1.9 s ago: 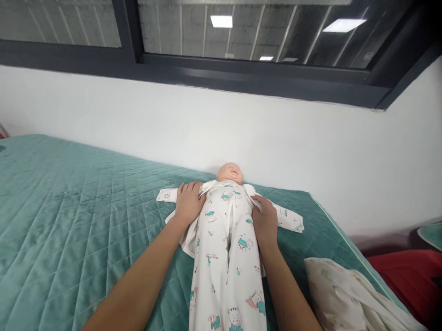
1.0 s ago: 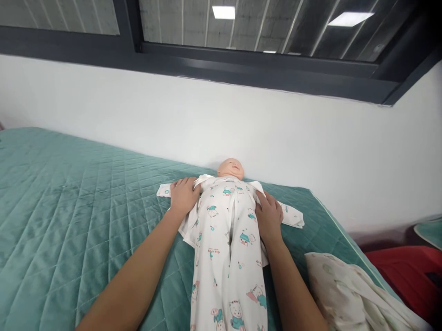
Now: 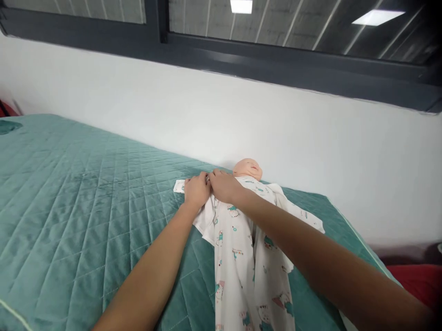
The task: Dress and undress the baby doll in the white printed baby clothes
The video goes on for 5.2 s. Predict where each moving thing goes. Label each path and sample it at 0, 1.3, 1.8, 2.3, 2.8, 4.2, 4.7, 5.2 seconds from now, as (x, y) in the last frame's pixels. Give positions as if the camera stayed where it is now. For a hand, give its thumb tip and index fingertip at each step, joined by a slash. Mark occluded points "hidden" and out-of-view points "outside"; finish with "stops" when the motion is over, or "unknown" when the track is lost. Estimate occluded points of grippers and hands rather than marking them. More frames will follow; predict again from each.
baby doll with white cloth body: (245, 188) (261, 199) (248, 196) (250, 194) (250, 194) (238, 190) (234, 186) (232, 184)
white baby shirt with teal print: (206, 219) (217, 218) (211, 220) (209, 219) (287, 228) (287, 239) (290, 239) (293, 238)
left hand: (209, 179)/(207, 179) (198, 188)/(204, 185) (203, 189)/(210, 179) (200, 189)/(205, 182) (202, 192)/(205, 180) (281, 216)/(281, 213) (281, 208)/(280, 202) (277, 197)/(277, 194)
right hand: (214, 184)/(210, 181) (234, 182)/(230, 177) (218, 187)/(213, 181) (276, 196)/(267, 188) (291, 203)/(284, 196) (293, 207)/(291, 210) unknown

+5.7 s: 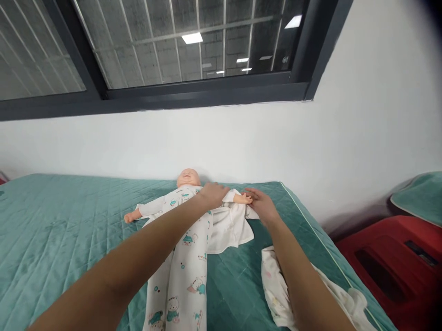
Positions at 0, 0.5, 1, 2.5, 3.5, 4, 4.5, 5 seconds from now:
baby doll with white cloth body: (185, 197) (192, 205) stops
white baby pants with teal print: (181, 268) (181, 268) (181, 268) (178, 272) (177, 290) (178, 284) (173, 282) (173, 288)
left hand: (224, 201)/(225, 192) (167, 210)/(166, 202) (179, 190)/(184, 184) (182, 204)/(184, 203) (168, 232)/(167, 230) (171, 220)/(171, 220) (163, 218)/(165, 228) (152, 267)/(155, 268)
right hand: (249, 201)/(244, 190) (246, 203)/(243, 189) (240, 192)/(245, 185) (192, 209)/(199, 215) (205, 235)/(204, 237) (198, 233)/(209, 230) (193, 241)/(204, 238) (204, 244)/(205, 247)

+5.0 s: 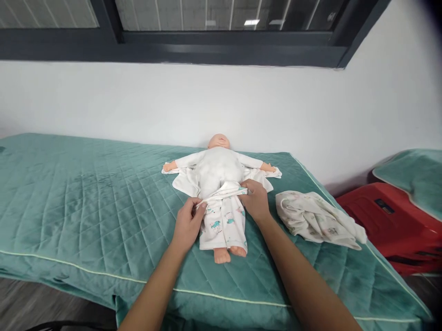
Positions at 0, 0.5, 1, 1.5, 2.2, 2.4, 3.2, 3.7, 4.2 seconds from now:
white baby pants with teal print: (222, 218) (220, 224) (219, 224) (220, 230) (219, 237) (216, 250) (184, 197) (143, 185) (171, 222)
left hand: (205, 203)/(203, 206) (207, 211)/(205, 202) (214, 249)/(205, 222) (215, 256)/(212, 225) (196, 254)/(209, 231) (178, 274)/(198, 250) unknown
right hand: (240, 191)/(241, 193) (238, 223)/(244, 229) (232, 217)/(236, 211) (228, 271)/(232, 238) (237, 255)/(238, 241) (256, 240)/(259, 239) unknown

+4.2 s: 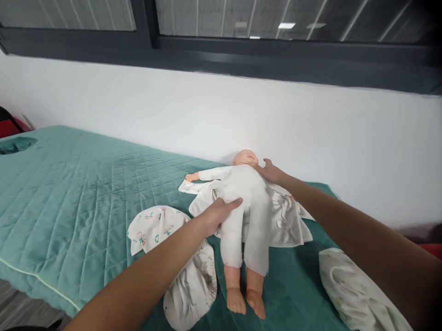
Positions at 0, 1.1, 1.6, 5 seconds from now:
baby doll with white cloth body: (245, 193) (147, 171) stops
white baby pants with teal print: (181, 262) (181, 262) (183, 253) outside
white baby shirt with teal print: (283, 219) (283, 219) (242, 215) hidden
right hand: (253, 164)/(267, 160) (206, 165)/(212, 167) (242, 194)/(242, 194) unknown

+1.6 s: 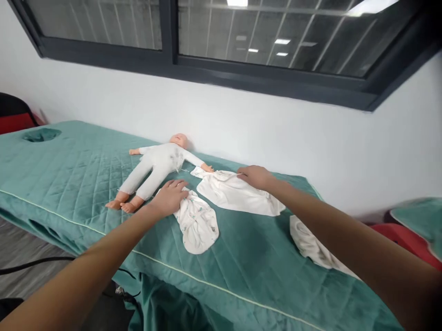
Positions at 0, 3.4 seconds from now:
white baby pants with teal print: (193, 219) (230, 293)
left hand: (179, 198)/(188, 198) (221, 324)/(219, 281)

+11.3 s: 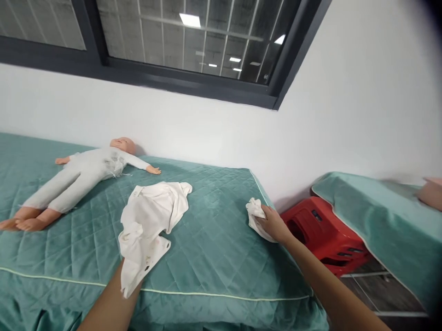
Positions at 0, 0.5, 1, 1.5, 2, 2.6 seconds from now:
cream baby shirt with snaps: hidden hidden (195, 209) (207, 213) (208, 184) (189, 219)
cream baby pants with faint print: (260, 219) (270, 225) stops
right hand: (255, 215)/(256, 211) (201, 217)/(192, 224) (218, 164)/(214, 162) (206, 172)/(198, 170) (244, 167)/(231, 161) (226, 183)/(223, 184)

